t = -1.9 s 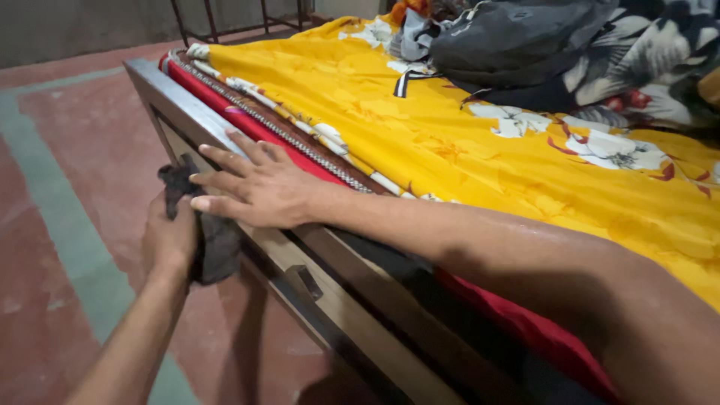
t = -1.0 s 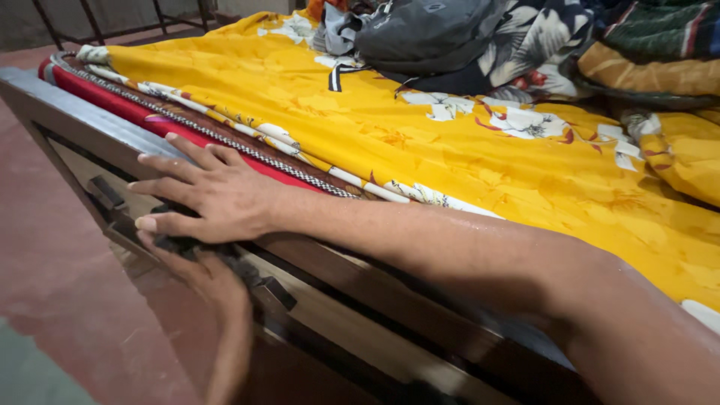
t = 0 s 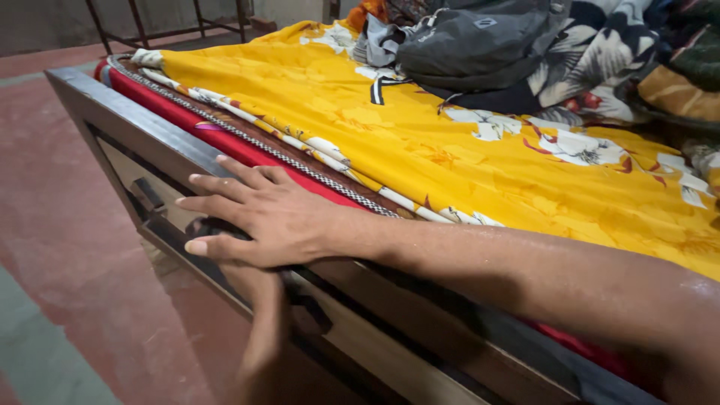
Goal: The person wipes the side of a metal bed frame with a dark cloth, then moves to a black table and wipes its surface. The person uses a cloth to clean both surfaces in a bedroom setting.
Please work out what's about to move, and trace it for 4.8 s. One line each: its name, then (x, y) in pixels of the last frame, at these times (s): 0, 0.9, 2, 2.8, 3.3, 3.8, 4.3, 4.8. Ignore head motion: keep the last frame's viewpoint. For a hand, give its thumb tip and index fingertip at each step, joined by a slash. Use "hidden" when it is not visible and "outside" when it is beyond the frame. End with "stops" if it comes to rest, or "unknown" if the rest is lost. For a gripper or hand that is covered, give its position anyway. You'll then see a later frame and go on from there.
dark cloth: (208, 233) (209, 231) (213, 251) (193, 215) (219, 203) (244, 186) (280, 195) (334, 210)
left hand: (196, 242)/(186, 190) (231, 238)/(209, 216) (234, 244)/(207, 221) (189, 192)/(166, 180) (218, 191)/(187, 167) (242, 145)/(227, 123) (216, 184)/(245, 190) (322, 227)/(300, 204)
right hand: (203, 255)/(185, 202) (208, 249)/(187, 196) (214, 236)/(177, 200) (239, 209)/(209, 185) (239, 205)/(214, 165) (285, 239)/(254, 174) (288, 208)/(270, 179) (312, 243)/(306, 211)

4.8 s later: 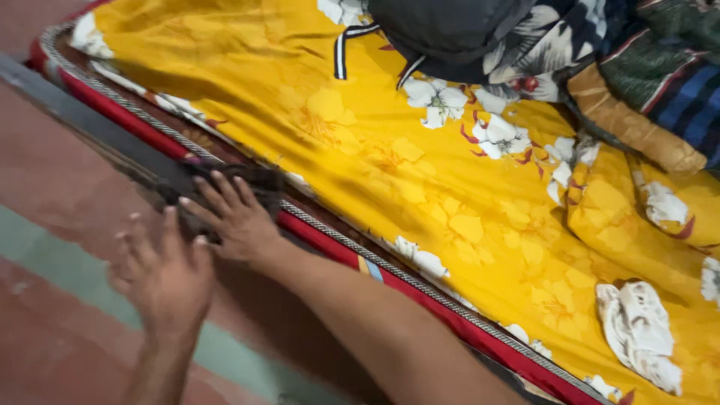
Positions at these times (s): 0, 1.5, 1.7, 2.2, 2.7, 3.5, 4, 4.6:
dark cloth: (225, 194) (297, 233) (311, 254) (340, 280) (330, 280) (365, 320) (326, 300) (325, 269)
left hand: (208, 237)/(172, 205) (288, 262)/(264, 221) (296, 281)/(269, 239) (336, 348)/(309, 302) (339, 342)/(314, 299) (329, 361)/(306, 315) (291, 363)/(263, 312) (281, 361)/(258, 308)
right hand: (196, 241)/(183, 197) (284, 278)/(268, 254) (308, 309)/(290, 280) (329, 328)/(314, 291) (329, 335)/(312, 301) (368, 366)/(347, 345) (323, 340)/(301, 313) (313, 306)/(298, 271)

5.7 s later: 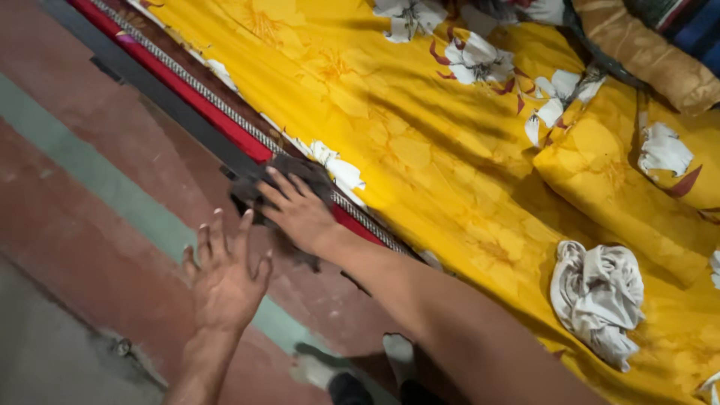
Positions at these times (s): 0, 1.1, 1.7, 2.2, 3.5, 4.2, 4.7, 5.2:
dark cloth: (283, 191) (266, 171) (270, 151) (287, 159) (259, 160) (213, 180) (214, 202) (227, 248)
left hand: (268, 258)/(246, 212) (261, 230)/(239, 189) (271, 227)/(239, 178) (261, 219)/(228, 176) (245, 216)/(217, 175) (199, 247)/(167, 203) (172, 246)/(143, 200) (144, 249)/(123, 193)
right hand: (281, 219)/(254, 203) (265, 215)/(246, 182) (267, 181)/(253, 161) (290, 189)/(268, 174) (266, 195)/(245, 179) (203, 211)/(202, 200) (213, 211)/(203, 199) (222, 244)/(228, 236)

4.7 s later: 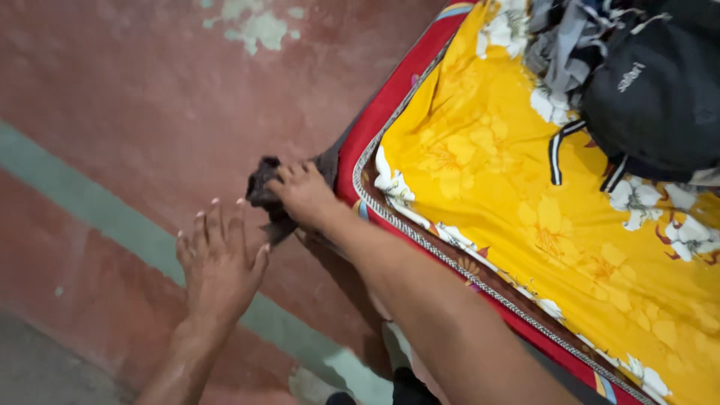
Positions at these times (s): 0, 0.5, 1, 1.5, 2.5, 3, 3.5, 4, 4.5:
dark cloth: (283, 189) (286, 231) (301, 233) (318, 292) (319, 265) (372, 231) (373, 272) (376, 254) (391, 248)
left hand: (266, 246)/(239, 198) (244, 251)/(224, 194) (232, 236)/(209, 185) (233, 241)/(224, 184) (280, 224)/(291, 176) (318, 229)/(340, 187) (337, 222)/(365, 191) (365, 240)/(396, 204) (367, 234)/(390, 199)
right hand: (283, 199)/(271, 185) (283, 228)/(284, 217) (307, 243)/(306, 232) (325, 291)/(324, 280) (325, 275)/(331, 267) (355, 258)/(359, 230) (364, 288)/(375, 265) (355, 287)/(364, 261) (370, 277)/(383, 250)

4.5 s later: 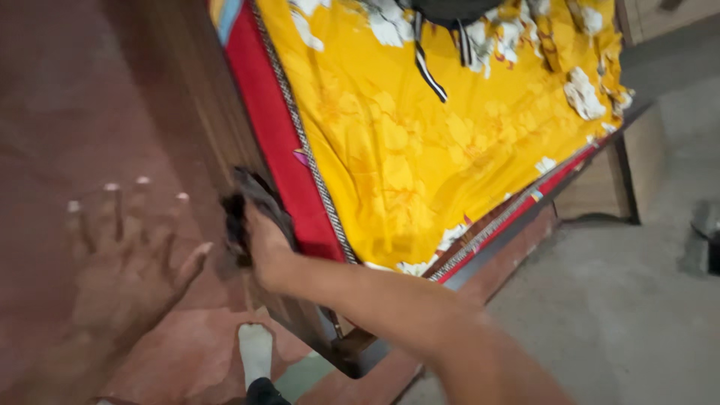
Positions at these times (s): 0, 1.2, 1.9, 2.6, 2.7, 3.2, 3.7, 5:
dark cloth: (252, 216) (292, 228) (251, 200) (265, 204) (259, 192) (222, 203) (193, 227) (225, 232)
left hand: (203, 249)/(176, 197) (217, 248)/(176, 193) (221, 253)/(202, 216) (209, 249)/(188, 204) (211, 255)/(189, 210) (249, 223)/(194, 179) (199, 235)/(181, 214) (203, 227)/(193, 212)
right hand: (269, 257)/(251, 225) (301, 275)/(280, 245) (252, 277)/(225, 228) (279, 265)/(259, 226) (261, 245)/(243, 205) (166, 180)/(116, 129) (163, 191)/(144, 120) (192, 197)/(168, 140)

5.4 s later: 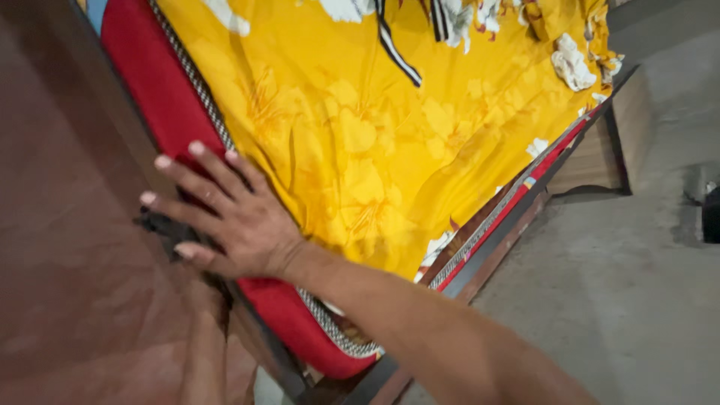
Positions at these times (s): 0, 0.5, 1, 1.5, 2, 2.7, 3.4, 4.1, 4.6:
dark cloth: (174, 234) (201, 227) (251, 274) (198, 209) (191, 203) (179, 214) (184, 209) (165, 185) (170, 211)
left hand: (198, 260)/(192, 238) (225, 248)/(212, 228) (267, 289)/(254, 268) (210, 214)/(150, 225) (197, 196)/(158, 196) (192, 214)/(138, 208) (190, 201)/(170, 178) (178, 194)/(161, 171) (164, 198)/(155, 186)
right hand: (182, 245)/(155, 193) (193, 220)/(163, 172) (195, 196)/(172, 147) (191, 185)/(172, 137) (188, 186)/(173, 141) (162, 177)/(139, 138) (160, 183)/(123, 151) (163, 195)/(132, 166) (169, 181)/(137, 150)

